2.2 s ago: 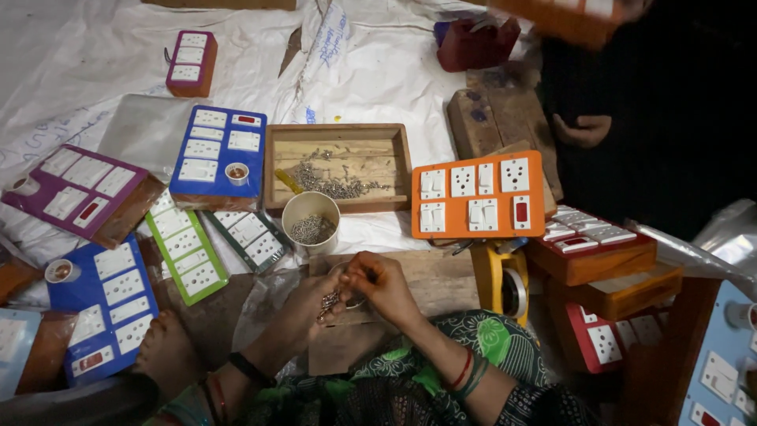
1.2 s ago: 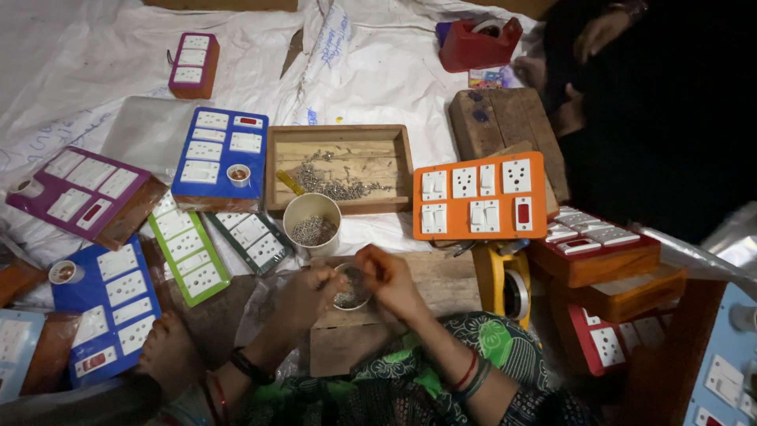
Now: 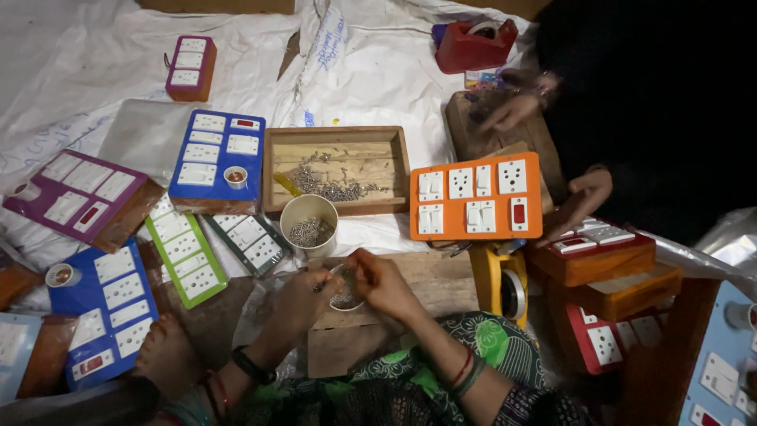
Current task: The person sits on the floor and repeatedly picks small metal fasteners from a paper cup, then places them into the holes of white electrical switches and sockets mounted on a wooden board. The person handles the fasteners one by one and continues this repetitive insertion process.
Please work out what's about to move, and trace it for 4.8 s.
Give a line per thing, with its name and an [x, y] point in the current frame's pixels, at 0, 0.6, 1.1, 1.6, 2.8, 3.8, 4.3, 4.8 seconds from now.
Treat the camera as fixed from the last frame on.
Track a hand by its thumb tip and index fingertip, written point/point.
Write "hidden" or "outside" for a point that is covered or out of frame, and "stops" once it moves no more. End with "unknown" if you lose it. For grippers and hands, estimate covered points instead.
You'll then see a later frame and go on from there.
handful of small metal screws: hidden hidden hidden hidden [330, 318] [328, 301] hidden hidden
left hand: [359, 265]/[353, 276] [355, 265]/[346, 275] [354, 264]/[347, 275] [353, 263]/[346, 274] [337, 247]/[358, 264] [357, 259]/[362, 273] stops
right hand: [349, 286]/[335, 272] [343, 282]/[328, 263] [346, 285]/[329, 268] [347, 283]/[332, 263] [321, 308]/[316, 299] [336, 262]/[331, 266] [342, 278]/[333, 261] [338, 279]/[328, 267]

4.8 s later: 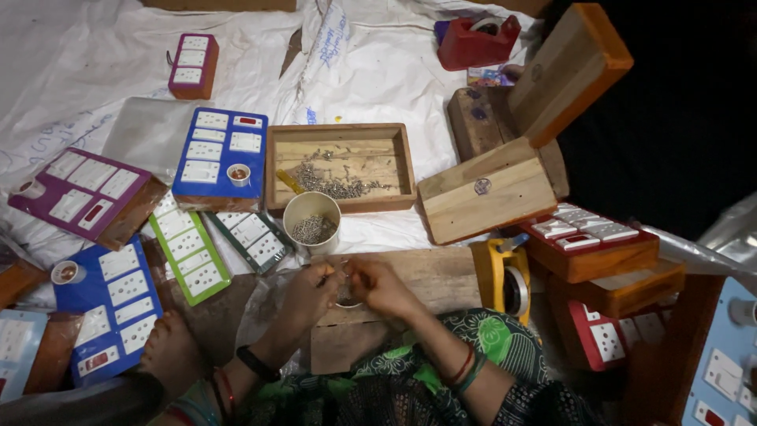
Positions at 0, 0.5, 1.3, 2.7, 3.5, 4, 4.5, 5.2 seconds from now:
left hand: [359, 257]/[352, 275] [357, 261]/[352, 275] [357, 258]/[351, 271] [346, 249]/[361, 255] [361, 260]/[361, 254] [362, 265]/[360, 261] [355, 256]/[357, 272] [355, 259]/[347, 278]
right hand: [343, 277]/[333, 265] [345, 281]/[335, 260] [346, 283]/[332, 266] [339, 271]/[334, 265] [341, 259]/[333, 268] [338, 259]/[329, 269] [336, 275]/[328, 266] [343, 285]/[330, 267]

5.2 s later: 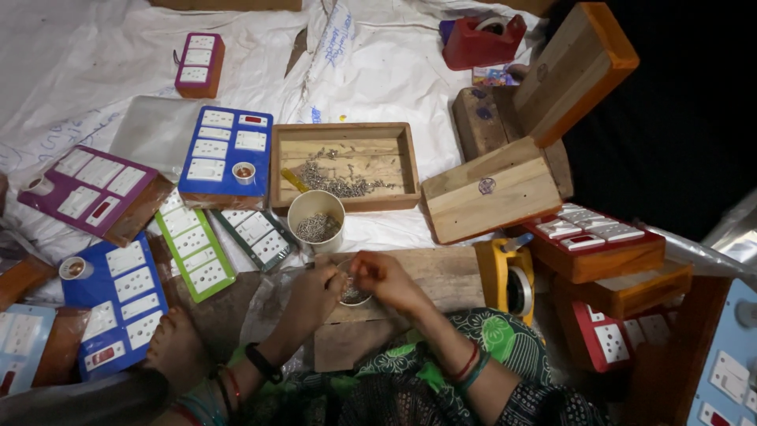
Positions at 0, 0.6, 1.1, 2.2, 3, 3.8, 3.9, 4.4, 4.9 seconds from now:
left hand: [360, 257]/[351, 276] [359, 253]/[349, 272] [358, 251]/[350, 269] [350, 239]/[365, 265] [364, 250]/[369, 268] [360, 252]/[358, 263] stops
right hand: [347, 283]/[335, 266] [347, 279]/[336, 262] [349, 283]/[335, 265] [331, 295]/[333, 287] [344, 267]/[340, 262] [351, 270]/[342, 255] [352, 270]/[338, 256] [349, 272]/[336, 258] [346, 277]/[335, 262]

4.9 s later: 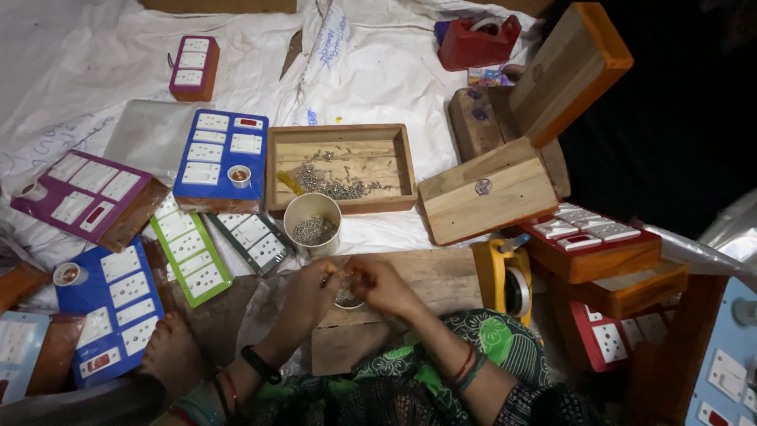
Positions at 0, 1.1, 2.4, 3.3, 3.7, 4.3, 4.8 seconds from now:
left hand: [356, 257]/[351, 264] [354, 262]/[349, 267] [357, 262]/[351, 267] [358, 255]/[363, 264] [342, 241]/[360, 251] [341, 239]/[369, 263] [351, 253]/[362, 273]
right hand: [343, 282]/[332, 266] [339, 279]/[328, 266] [338, 285]/[328, 269] [338, 272]/[334, 267] [333, 275]/[334, 273] [323, 297]/[317, 289] [335, 270]/[332, 260]

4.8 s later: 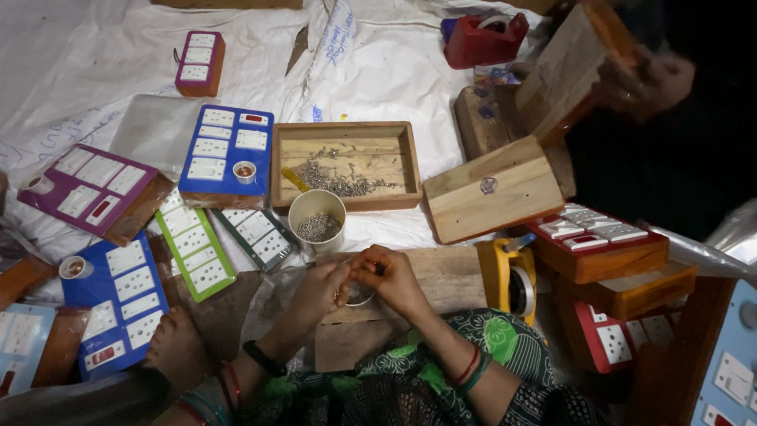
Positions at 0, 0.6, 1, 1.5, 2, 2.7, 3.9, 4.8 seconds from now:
handful of small metal screws: [339, 296] hidden hidden hidden hidden hidden [339, 313] [338, 306]
left hand: [356, 251]/[368, 271] [357, 255]/[361, 263] [359, 257]/[361, 257] [360, 252]/[354, 263] [359, 251]/[358, 251] [358, 253]/[352, 267] [349, 237]/[368, 253] [347, 240]/[371, 256]
right hand: [341, 268]/[337, 258] [341, 278]/[331, 260] [352, 284]/[335, 263] [353, 284]/[334, 258] [349, 281]/[337, 261] [347, 280]/[335, 257] [327, 299]/[320, 282] [335, 292]/[324, 279]

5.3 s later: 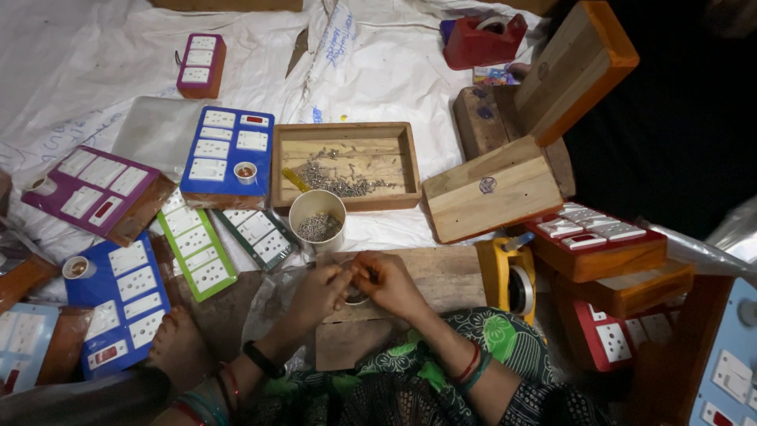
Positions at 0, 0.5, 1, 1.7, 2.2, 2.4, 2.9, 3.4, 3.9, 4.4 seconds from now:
left hand: [368, 256]/[368, 274] [362, 251]/[371, 267] [366, 250]/[368, 272] [367, 254]/[372, 273] [365, 256]/[371, 275] [368, 258]/[377, 272] [369, 252]/[376, 273] [370, 249]/[372, 276] [371, 256]/[373, 263] [358, 243]/[368, 247]
right hand: [346, 274]/[345, 266] [342, 269]/[342, 266] [344, 276]/[343, 270] [348, 278]/[344, 272] [348, 278]/[343, 271] [350, 278]/[346, 272] [351, 278]/[349, 272] [356, 275]/[351, 268] [360, 253]/[356, 251] [332, 302]/[332, 289]

